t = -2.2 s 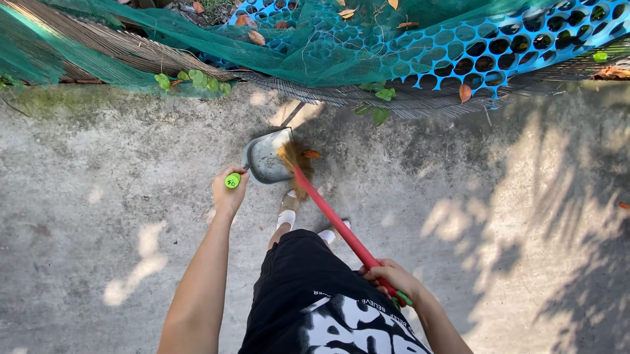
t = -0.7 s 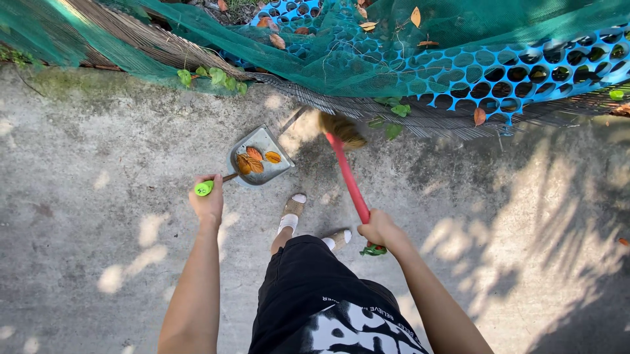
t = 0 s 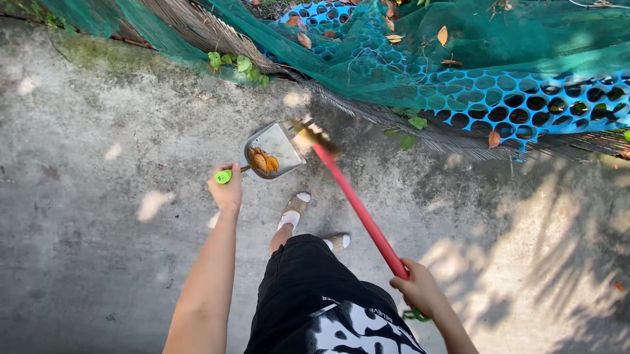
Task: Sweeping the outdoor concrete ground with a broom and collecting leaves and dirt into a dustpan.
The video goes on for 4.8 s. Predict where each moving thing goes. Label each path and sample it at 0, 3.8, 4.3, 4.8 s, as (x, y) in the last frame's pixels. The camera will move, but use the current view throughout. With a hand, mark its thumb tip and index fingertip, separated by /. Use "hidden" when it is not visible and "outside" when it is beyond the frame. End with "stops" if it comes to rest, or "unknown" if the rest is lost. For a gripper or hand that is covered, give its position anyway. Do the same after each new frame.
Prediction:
red-handled straw broom: (354, 202) hidden hidden outside
gray dustpan with long green-tipped handle: (273, 152) outside outside outside
left hand: (237, 165)/(234, 168) outside outside outside

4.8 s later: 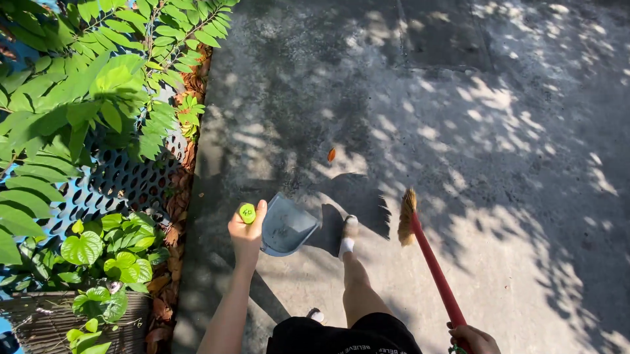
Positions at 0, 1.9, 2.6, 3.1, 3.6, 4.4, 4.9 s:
red-handled straw broom: (433, 265) hidden hidden outside outside outside outside
gray dustpan with long green-tipped handle: (285, 226) outside outside outside outside outside outside
left hand: (262, 204)/(258, 219) outside outside outside outside outside outside

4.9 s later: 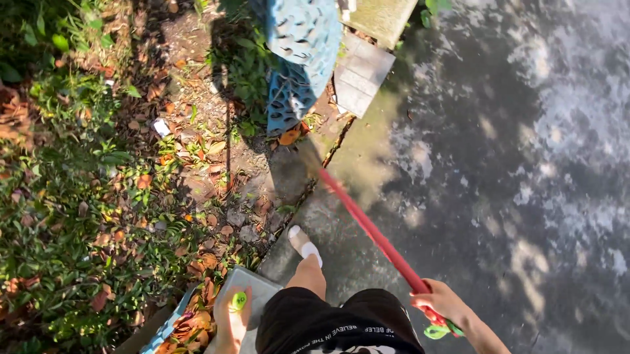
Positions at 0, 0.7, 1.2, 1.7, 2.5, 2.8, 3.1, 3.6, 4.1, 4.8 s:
red-handled straw broom: (366, 224) (267, 150) (372, 137) (281, 148) (282, 194) (245, 235) (250, 295) (185, 284) (178, 253) (310, 196)
gray dustpan with long green-tipped handle: (251, 300) (241, 261) (229, 255) (229, 263) (222, 290) (221, 347) outside outside outside (159, 347)
left hand: (246, 290)/(244, 301) (258, 269)/(253, 280) (260, 255)/(254, 265) (257, 272)/(253, 282) (255, 318)/(255, 327) outside outside outside outside (174, 345)/(180, 351)
right hand: (413, 297)/(412, 294) (323, 172)/(324, 169) (423, 183)/(425, 180) (323, 162)/(329, 162) (312, 202)/(319, 197) (326, 228)/(328, 220) (301, 250)/(302, 243) (245, 276)/(246, 271) (224, 234)/(226, 228) (350, 240)/(353, 237)

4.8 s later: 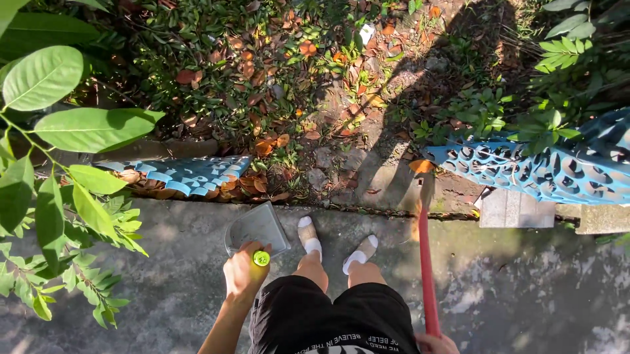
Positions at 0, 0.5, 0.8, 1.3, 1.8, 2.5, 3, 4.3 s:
red-handled straw broom: (426, 261) (341, 177) (379, 169) (330, 99) (347, 150) (315, 105) (301, 100) (355, 119)
gray dustpan with long green-tipped handle: (256, 232) (265, 236) (262, 229) (259, 207) (263, 200) (254, 204) (253, 205) (259, 196)
left hand: (269, 248)/(263, 253) (278, 240)/(271, 247) (268, 241)/(261, 249) (268, 241)/(264, 248) (280, 222)/(277, 229) (276, 219)/(273, 227) stops
right hand: (413, 325)/(419, 327) (362, 228)/(366, 230) (390, 245)/(394, 246) (351, 119)/(357, 120) (425, 160)/(428, 155) (390, 144)/(393, 138) (351, 135)/(353, 131) (415, 125)/(416, 122)

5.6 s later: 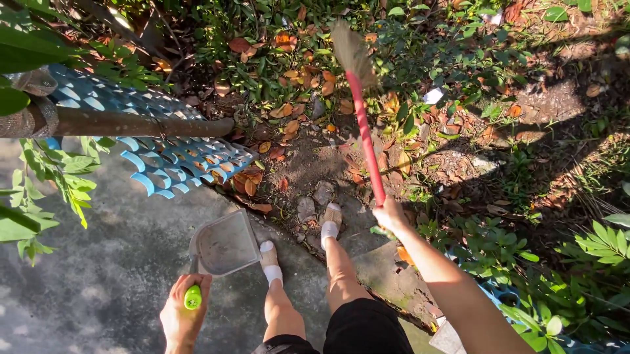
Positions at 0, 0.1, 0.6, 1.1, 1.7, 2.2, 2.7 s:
red-handled straw broom: (366, 138) (353, 144) (329, 155) (318, 179) (163, 285) (260, 264) (235, 309)
gray dustpan with long green-tipped handle: (225, 245) (225, 242) (208, 249) (192, 272) (120, 321) outside outside
left hand: (209, 277)/(204, 282) (209, 276)/(205, 282) (206, 281)/(202, 288) (196, 280)/(190, 286) outside outside outside
right hand: (378, 212)/(382, 204) (371, 229)/(376, 224) (366, 203)/(370, 199) (367, 267)/(373, 262) (230, 338)/(243, 332) (295, 320)/(301, 324) (278, 341)/(286, 344)

